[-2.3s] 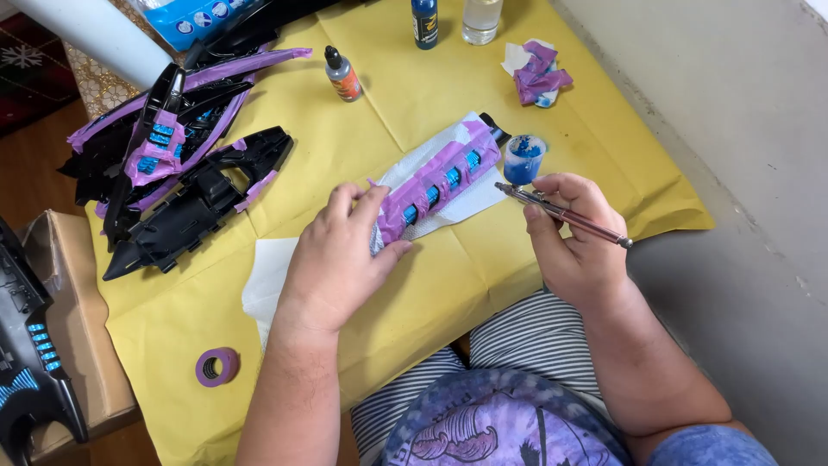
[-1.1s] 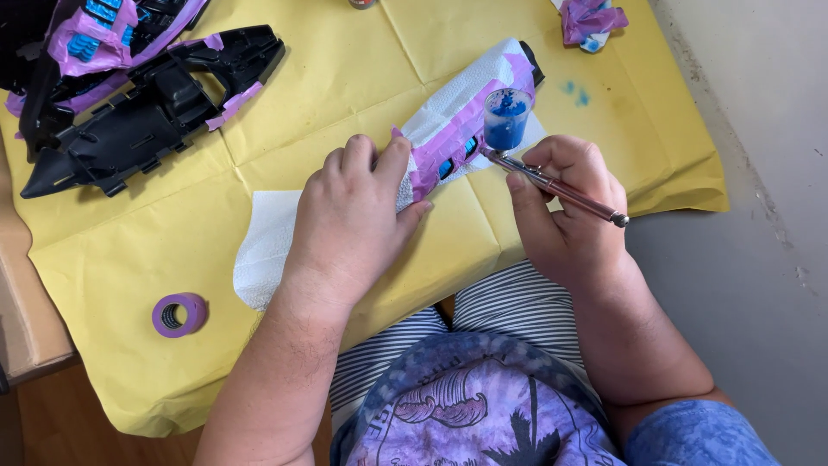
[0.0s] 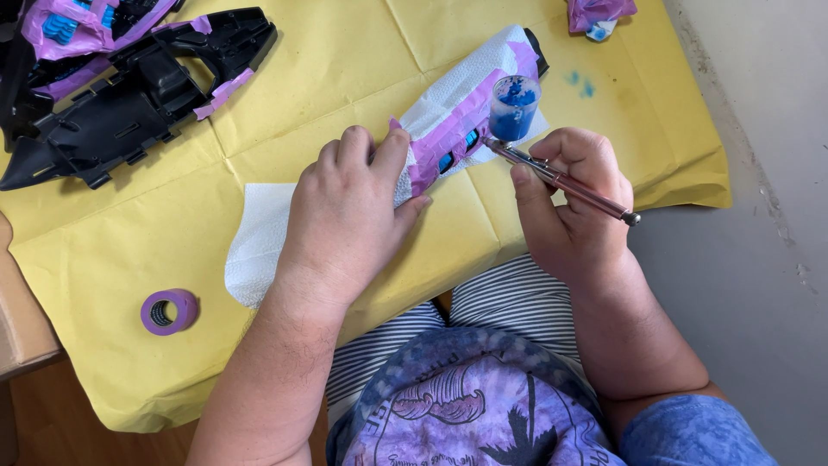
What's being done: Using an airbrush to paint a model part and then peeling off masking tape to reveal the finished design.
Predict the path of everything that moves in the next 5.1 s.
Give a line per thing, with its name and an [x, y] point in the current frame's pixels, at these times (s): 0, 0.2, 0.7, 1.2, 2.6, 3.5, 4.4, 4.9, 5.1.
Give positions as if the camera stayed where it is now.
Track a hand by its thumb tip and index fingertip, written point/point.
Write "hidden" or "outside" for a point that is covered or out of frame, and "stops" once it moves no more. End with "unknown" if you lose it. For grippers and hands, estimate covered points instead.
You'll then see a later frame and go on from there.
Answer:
airbrush with blue paint cup: [547, 173] [545, 175] [540, 178] [541, 180] [564, 167] [592, 167] [575, 165] [556, 171] [555, 177]
long model part masked with purple tape and paper towel: [450, 132] [451, 132] [451, 131] [451, 130] [471, 98] [475, 96] [474, 108] stops
left hand: [422, 205]/[395, 131] [421, 204]/[394, 132] [421, 204]/[396, 129] [422, 203]/[395, 130] [439, 172]/[445, 102] [428, 160]/[465, 116] [430, 154]/[432, 114] [431, 153]/[441, 127] [435, 157]/[443, 129]
right hand: [523, 167]/[543, 154] [522, 169]/[540, 156] [520, 173]/[538, 162] [522, 177]/[539, 163] [543, 167]/[566, 145] [570, 166]/[596, 148] [562, 164]/[576, 145] [542, 173]/[554, 153] [536, 177]/[552, 153]

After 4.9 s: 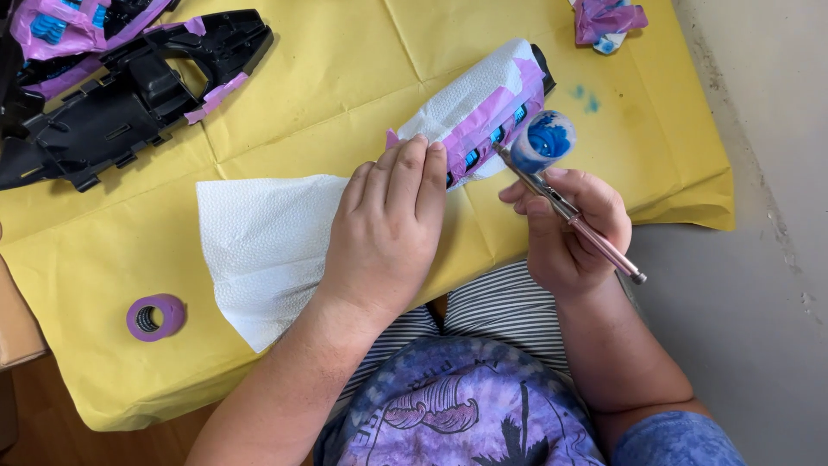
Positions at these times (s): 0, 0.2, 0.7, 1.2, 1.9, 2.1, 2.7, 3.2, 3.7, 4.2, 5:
airbrush with blue paint cup: [554, 198] [552, 203] [549, 206] [542, 196] [524, 168] [519, 167] [520, 165] [519, 168] [525, 183] [523, 177] [531, 177]
long model part masked with purple tape and paper towel: [468, 126] [466, 130] [462, 134] [445, 134] [443, 133] [442, 134] [442, 132] [442, 133] [419, 135] [411, 144] [411, 145]
left hand: [424, 175]/[435, 148] [427, 179]/[438, 151] [425, 181]/[435, 153] [401, 217]/[373, 142] [400, 214]/[373, 149] [399, 216]/[372, 149] [400, 215]/[373, 148] [400, 217]/[373, 150] [346, 196]/[355, 146] [349, 174]/[358, 144] [347, 172]/[356, 142]
right hand: [539, 199]/[552, 180] [533, 203]/[550, 179] [531, 202]/[547, 181] [522, 189]/[538, 163] [502, 159]/[512, 146] [499, 158]/[512, 147] [497, 156]/[515, 145] [496, 160]/[514, 149] [505, 179]/[516, 152] [501, 171]/[513, 156] [507, 170]/[526, 158]

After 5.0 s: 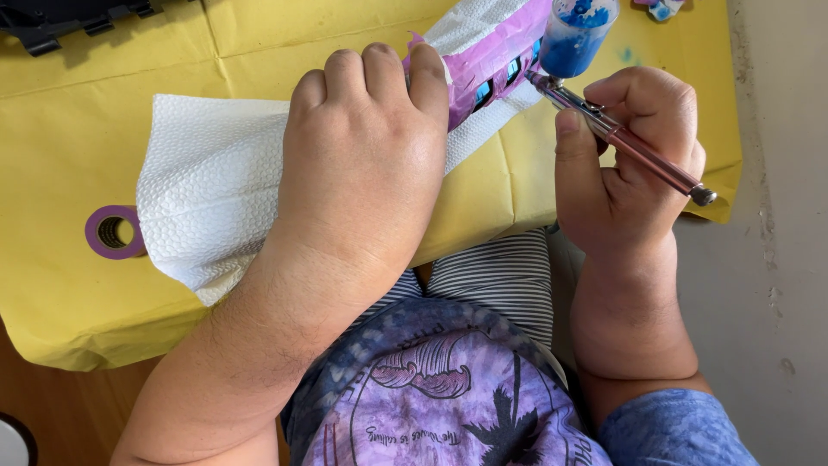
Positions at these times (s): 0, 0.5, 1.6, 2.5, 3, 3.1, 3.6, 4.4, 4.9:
airbrush with blue paint cup: [599, 123] [595, 130] [600, 124] [597, 125] [585, 138] [583, 137] [602, 146] [567, 150] [568, 147]
long model part masked with purple tape and paper towel: [483, 61] [481, 61] [480, 61] [480, 61] [479, 60] [479, 60] [489, 72] stops
left hand: [399, 83]/[418, 46] [399, 87]/[418, 47] [399, 87]/[418, 50] [400, 88]/[415, 49] [399, 80]/[415, 53] [399, 81]/[415, 49] [415, 150]/[413, 64] [413, 155]/[417, 64] [412, 156]/[416, 68]
right hand: [572, 113]/[600, 100] [569, 120]/[595, 108] [573, 113]/[602, 101] [571, 113]/[601, 103] [560, 129]/[587, 117] [559, 129]/[585, 118] [577, 135]/[596, 107] [544, 140]/[564, 129] [546, 138]/[566, 124]

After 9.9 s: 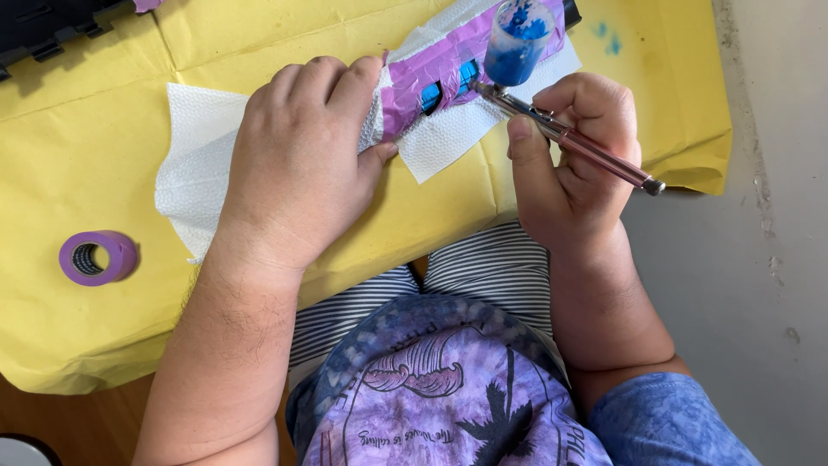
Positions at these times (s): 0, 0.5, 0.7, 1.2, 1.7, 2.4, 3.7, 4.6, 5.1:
airbrush with blue paint cup: [549, 127] [555, 118] [543, 123] [552, 122] [577, 136] [570, 135] [553, 135] [549, 138] [560, 122]
left hand: [388, 154]/[375, 64] [388, 153]/[376, 64] [387, 154]/[375, 66] [388, 154]/[376, 67] [391, 143]/[374, 57] [384, 148]/[404, 79] [380, 156]/[405, 80] stops
right hand: [522, 118]/[543, 104] [528, 110]/[553, 95] [518, 114]/[538, 104] [526, 115]/[551, 100] [553, 130]/[580, 93] [546, 127]/[557, 97] [526, 127]/[548, 109] [524, 130]/[547, 115] [535, 112]/[553, 96]

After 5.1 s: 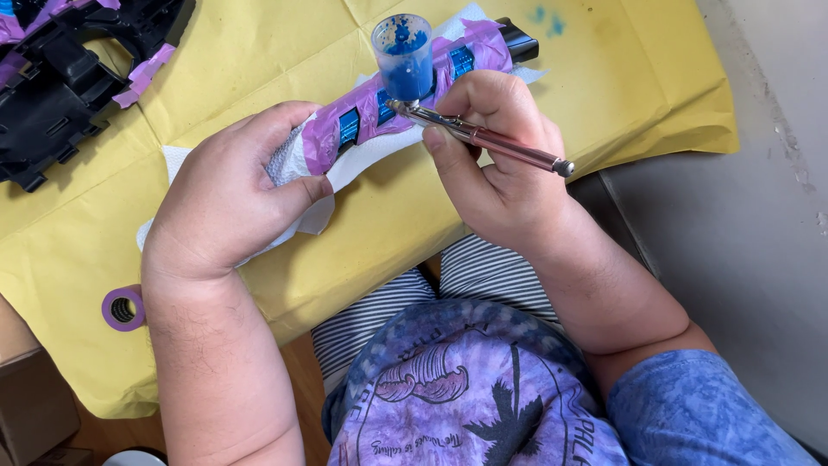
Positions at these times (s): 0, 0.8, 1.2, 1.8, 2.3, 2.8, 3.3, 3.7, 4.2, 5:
airbrush with blue paint cup: [462, 129] [461, 140] [472, 128] [526, 192] [528, 171] [472, 148] [472, 141] [475, 138] [473, 136] [473, 146]
long model part masked with purple tape and paper towel: [379, 107] [378, 108] [380, 106] [408, 107] [385, 83] stops
left hand: [325, 184]/[333, 120] [323, 185]/[333, 120] [323, 187]/[330, 114] [337, 199]/[330, 131] [332, 179]/[305, 106] [340, 181]/[311, 112] stops
right hand: [435, 125]/[449, 107] [434, 138]/[452, 120] [444, 122]/[456, 104] [491, 185]/[491, 146] [497, 161]/[499, 129] [449, 141]/[456, 115] [449, 133]/[457, 114] [453, 131]/[470, 118] [450, 130]/[469, 117] [450, 138]/[467, 126]

